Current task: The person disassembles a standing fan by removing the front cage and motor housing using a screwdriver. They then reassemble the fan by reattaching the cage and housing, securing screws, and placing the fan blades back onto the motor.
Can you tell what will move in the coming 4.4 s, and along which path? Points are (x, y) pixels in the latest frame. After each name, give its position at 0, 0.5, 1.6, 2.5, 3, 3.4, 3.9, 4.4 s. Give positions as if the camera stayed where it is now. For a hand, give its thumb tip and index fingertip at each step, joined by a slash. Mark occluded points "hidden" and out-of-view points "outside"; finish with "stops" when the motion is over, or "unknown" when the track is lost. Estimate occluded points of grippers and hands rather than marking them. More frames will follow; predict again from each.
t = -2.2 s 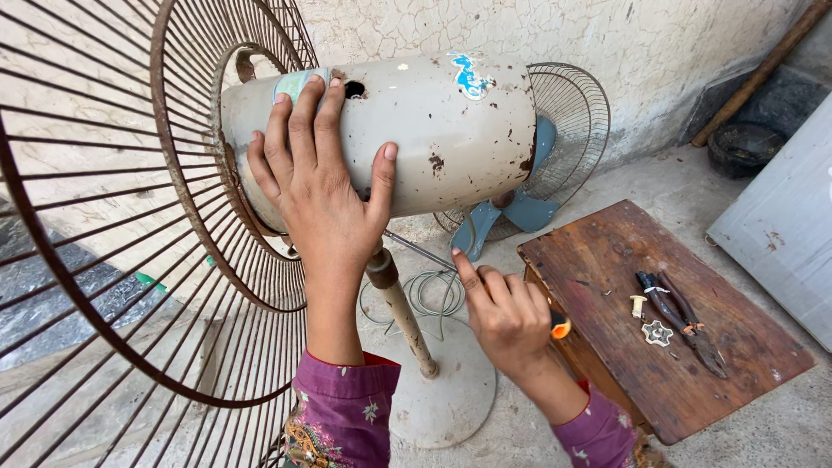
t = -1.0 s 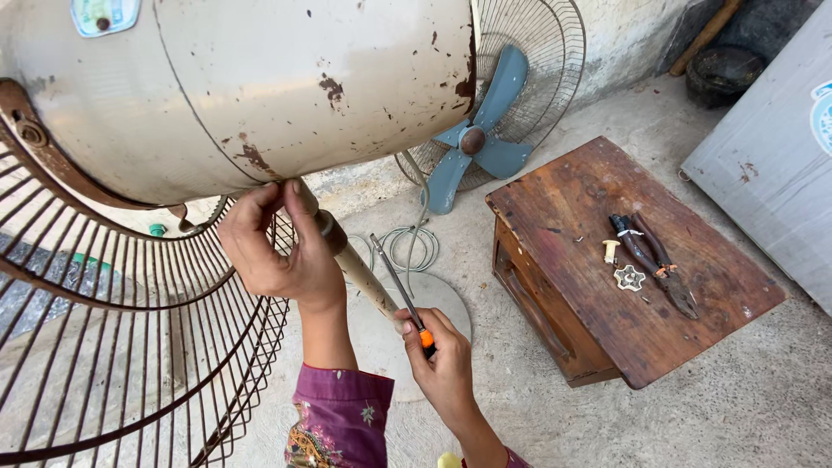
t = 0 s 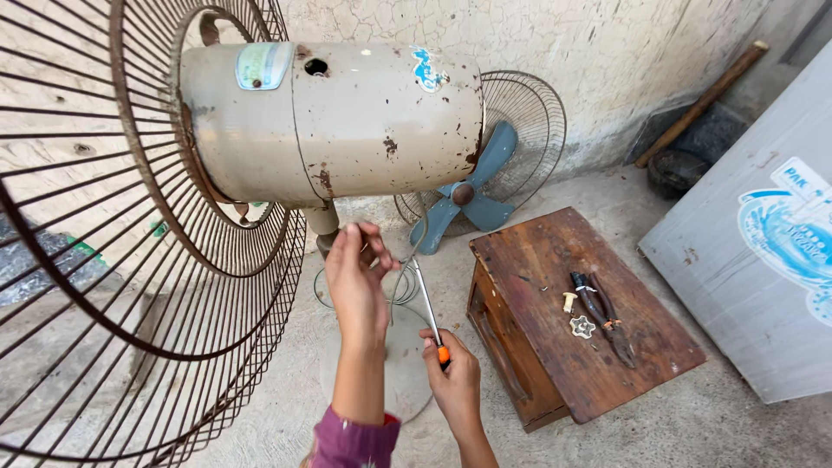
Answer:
orange and black screwdriver: (433, 325) (524, 348) (571, 331) outside outside outside (485, 242) (500, 229)
beige standing fan with rusty cage: (266, 137) (266, 137) (266, 137) (266, 137) (309, 109) (297, 118) (266, 98) (249, 115)
left hand: (351, 227)/(369, 232) (433, 358)/(429, 357) (396, 418)/(389, 406) outside/(247, 366) (523, 333)/(483, 251) (529, 245)/(510, 195) (588, 150)/(533, 70) (372, 147)/(360, 107)
right hand: (427, 342)/(425, 336) (519, 356)/(533, 348) (520, 312)/(532, 295) (352, 384)/(378, 312) (533, 314)/(535, 278) (552, 315)/(560, 304) (529, 316)/(552, 305) (568, 335)/(593, 340)

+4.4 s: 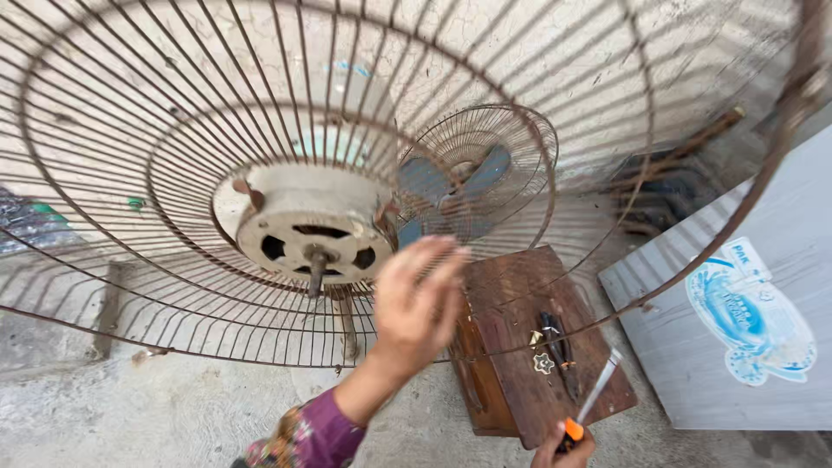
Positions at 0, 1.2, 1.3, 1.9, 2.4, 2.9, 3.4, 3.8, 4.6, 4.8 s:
orange and black screwdriver: (582, 413) hidden hidden hidden outside (622, 72) (613, 90) (630, 88) (646, 115) (628, 165)
beige standing fan with rusty cage: (318, 227) (318, 232) (318, 235) (318, 240) (326, 232) (337, 243) (338, 250) (335, 257) stops
left hand: (453, 283)/(458, 255) (369, 261)/(305, 223) (370, 264)/(307, 225) (375, 269)/(316, 232) (389, 276)/(333, 232) (396, 288)/(376, 265) (400, 291)/(385, 267) (428, 318)/(405, 291) (514, 326)/(499, 317) (518, 334)/(516, 320)
right hand: (564, 418)/(582, 422) (505, 318)/(497, 289) (508, 315)/(497, 287) (523, 304)/(511, 280) (544, 308)/(527, 280) (540, 307)/(526, 286) (541, 318)/(537, 295) (541, 325)/(552, 301) (545, 321)/(539, 318) (560, 316)/(552, 349)

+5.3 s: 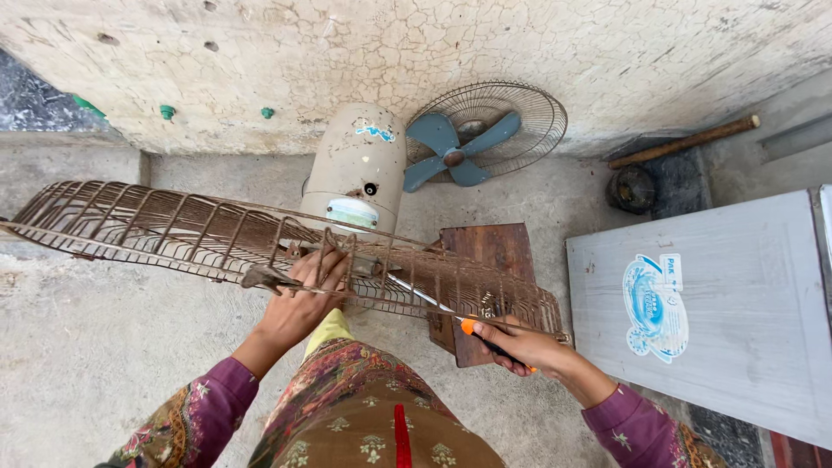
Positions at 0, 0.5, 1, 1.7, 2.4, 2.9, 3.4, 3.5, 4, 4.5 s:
beige standing fan with rusty cage: (343, 241) (348, 242) (345, 251) (344, 256) (346, 254) (347, 258) (346, 263) (353, 255) (351, 259) (347, 260)
left hand: (344, 299)/(343, 272) (384, 295)/(403, 241) (375, 299)/(393, 269) (376, 291)/(394, 270) (379, 291)/(386, 270) (374, 302)/(383, 279) (371, 298)/(386, 277) (376, 297)/(397, 271) (386, 284)/(399, 263) (380, 299)/(388, 283)
right hand: (477, 325)/(491, 351) (477, 337)/(494, 356) (473, 349)/(493, 330) (475, 344)/(505, 318) (475, 341)/(489, 362) (475, 357)/(492, 334) (479, 346)/(509, 322) (479, 344)/(508, 326) (478, 341)/(498, 356) (470, 352)/(491, 341)

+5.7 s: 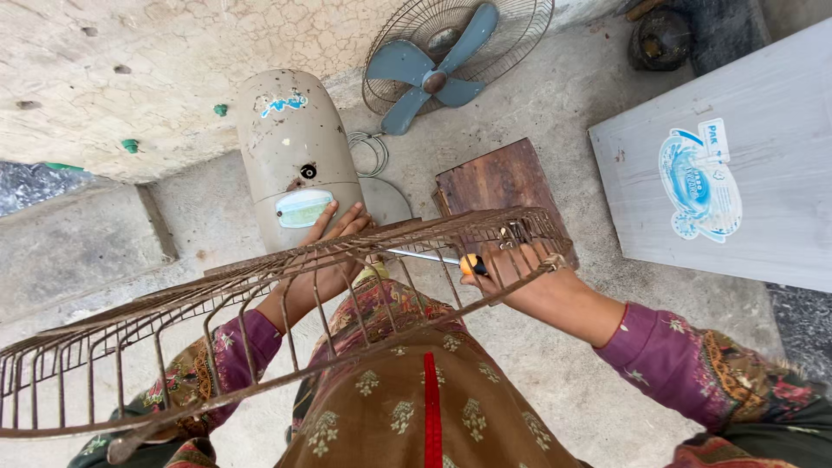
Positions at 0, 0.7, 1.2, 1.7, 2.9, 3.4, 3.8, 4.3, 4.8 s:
orange and black screwdriver: (460, 263) (459, 258) (470, 261) (462, 252) (460, 262) (450, 247) (450, 249) (451, 242) (442, 244)
beige standing fan with rusty cage: (315, 246) (311, 245) (311, 245) (311, 245) (311, 245) (303, 236) (307, 235) (311, 230) (306, 228)
left hand: (366, 253)/(372, 224) (368, 295)/(368, 265) (428, 287)/(443, 261) (435, 268)/(454, 241) (444, 269)/(442, 252) (341, 260)/(333, 251) (337, 258)/(319, 247) (345, 253)/(343, 245) (343, 256)/(341, 245)
right hand: (474, 289)/(494, 245) (469, 278)/(482, 248) (473, 278)/(484, 255) (462, 264)/(472, 236) (479, 275)/(480, 259) (469, 264)/(487, 252) (465, 263)/(480, 237) (469, 256)/(479, 241) (457, 262)/(468, 240)

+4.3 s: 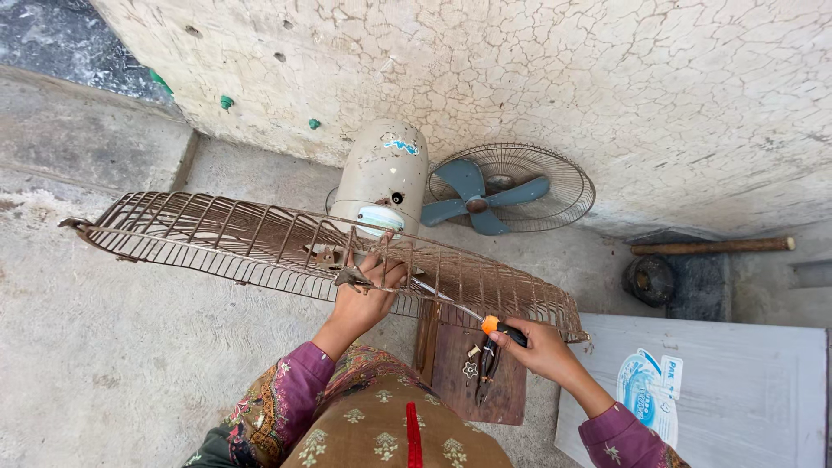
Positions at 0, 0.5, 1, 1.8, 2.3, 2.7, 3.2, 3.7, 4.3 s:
orange and black screwdriver: (478, 317) (476, 315) (469, 315) (472, 313) (482, 323) (469, 336) (468, 333) (462, 342) (469, 337)
left hand: (401, 279)/(403, 272) (395, 281)/(399, 271) (397, 278)/(398, 271) (398, 280)/(400, 273) (403, 285)/(406, 278) (399, 288)/(400, 280) (400, 283)/(400, 281) (399, 285)/(400, 280) (349, 291)/(348, 261)
right hand: (493, 336)/(499, 329) (486, 336)/(495, 323) (481, 334)/(492, 327) (483, 339)/(504, 326) (495, 346)/(518, 334) (482, 347)/(475, 358) (471, 351)/(482, 346) (467, 349)/(469, 373) (473, 362)/(494, 359)

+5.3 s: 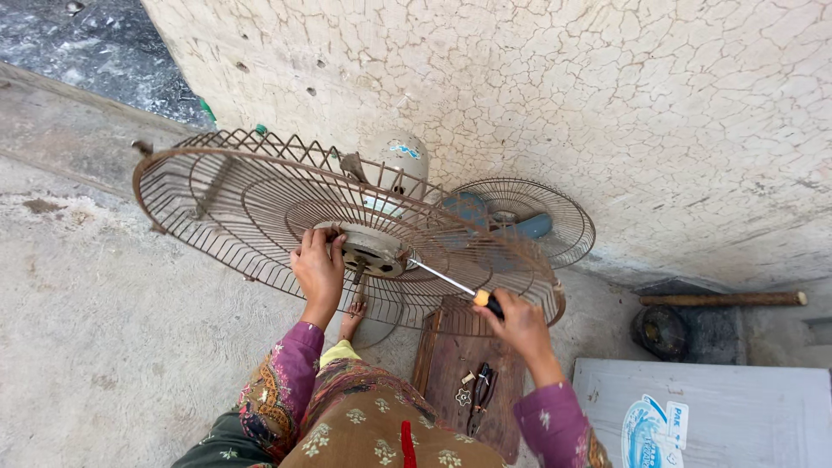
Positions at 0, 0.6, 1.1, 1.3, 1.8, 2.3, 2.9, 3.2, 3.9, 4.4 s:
orange and black screwdriver: (468, 290) (454, 318) (456, 341) (464, 375) (482, 450) outside (535, 431) (526, 404) (514, 387) (524, 396)
left hand: (339, 235)/(331, 234) (352, 251)/(321, 229) (380, 307)/(347, 274) (402, 331)/(379, 294) (445, 425)/(450, 382) (464, 466)/(478, 426) (491, 435)/(488, 399) (485, 418)/(481, 386) (485, 404)/(477, 374) (495, 419)/(492, 386)
right hand: (473, 308)/(496, 299) (461, 332)/(483, 313) (455, 359)/(475, 343) (461, 391)/(482, 377) outside outside (529, 448)/(537, 447) (519, 410)/(527, 414) (505, 397)/(518, 398) (521, 423)/(535, 416)

